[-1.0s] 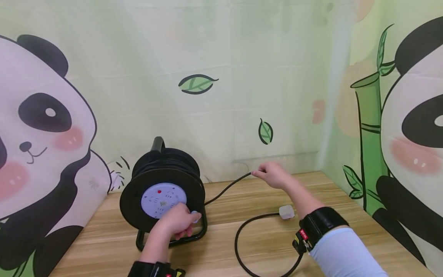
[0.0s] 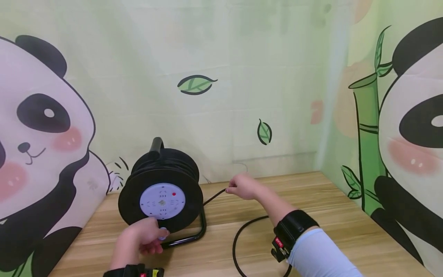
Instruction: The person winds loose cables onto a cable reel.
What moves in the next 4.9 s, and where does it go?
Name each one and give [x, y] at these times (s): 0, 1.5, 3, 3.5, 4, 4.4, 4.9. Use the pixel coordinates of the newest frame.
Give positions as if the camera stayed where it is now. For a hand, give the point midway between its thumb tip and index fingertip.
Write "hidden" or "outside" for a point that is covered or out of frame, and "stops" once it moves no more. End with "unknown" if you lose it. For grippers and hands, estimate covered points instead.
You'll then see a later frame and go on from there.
black cable with white plug: [224, 190] [221, 235] [280, 170] [278, 169] [267, 172] [253, 175] [236, 180]
left hand: [167, 231] [140, 223] [138, 220] [136, 218] [135, 210] [137, 197] [146, 183]
right hand: [227, 189] [214, 197] [279, 169] [277, 169] [267, 171] [255, 174] [236, 179]

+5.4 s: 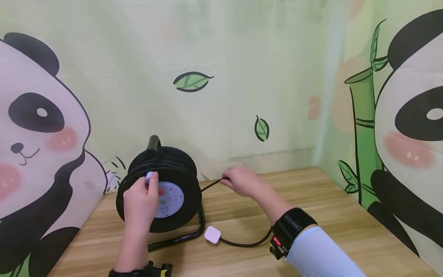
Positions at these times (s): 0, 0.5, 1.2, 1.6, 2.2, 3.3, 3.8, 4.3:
black cable with white plug: [246, 245] [242, 248] [261, 224] [244, 173] [259, 171] [269, 176] [263, 176] [248, 176]
left hand: [160, 178] [171, 178] [178, 180] [180, 180] [181, 180] [188, 183] [193, 191] [195, 203]
right hand: [220, 179] [215, 186] [223, 185] [239, 175] [266, 167] [290, 166] [278, 169] [259, 172]

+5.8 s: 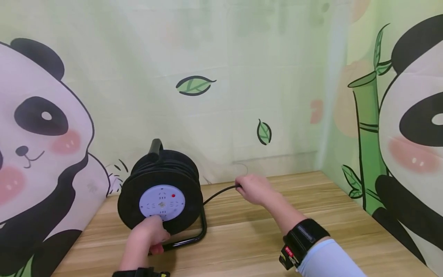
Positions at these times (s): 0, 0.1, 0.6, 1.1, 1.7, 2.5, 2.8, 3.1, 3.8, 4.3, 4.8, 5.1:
black cable with white plug: [230, 188] [230, 188] [218, 202] [213, 208] [201, 218] [187, 229] [179, 234] [171, 236] hidden hidden [120, 190] [124, 181]
left hand: [168, 230] [166, 230] [144, 226] [134, 216] [135, 202] [141, 193] [144, 187] [149, 183] [168, 180] [190, 188] [198, 200] [196, 208]
right hand: [233, 186] [233, 186] [223, 198] [208, 206] [200, 217] [212, 196] [225, 185] [239, 187] [260, 199] [263, 200] stops

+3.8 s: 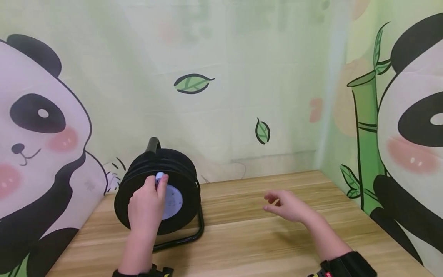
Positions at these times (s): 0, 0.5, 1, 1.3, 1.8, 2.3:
black cable with white plug: hidden hidden [117, 189] [121, 179] [132, 165] [140, 160]
left hand: [165, 179] [187, 187] [196, 199] [194, 207] [189, 216] [181, 224]

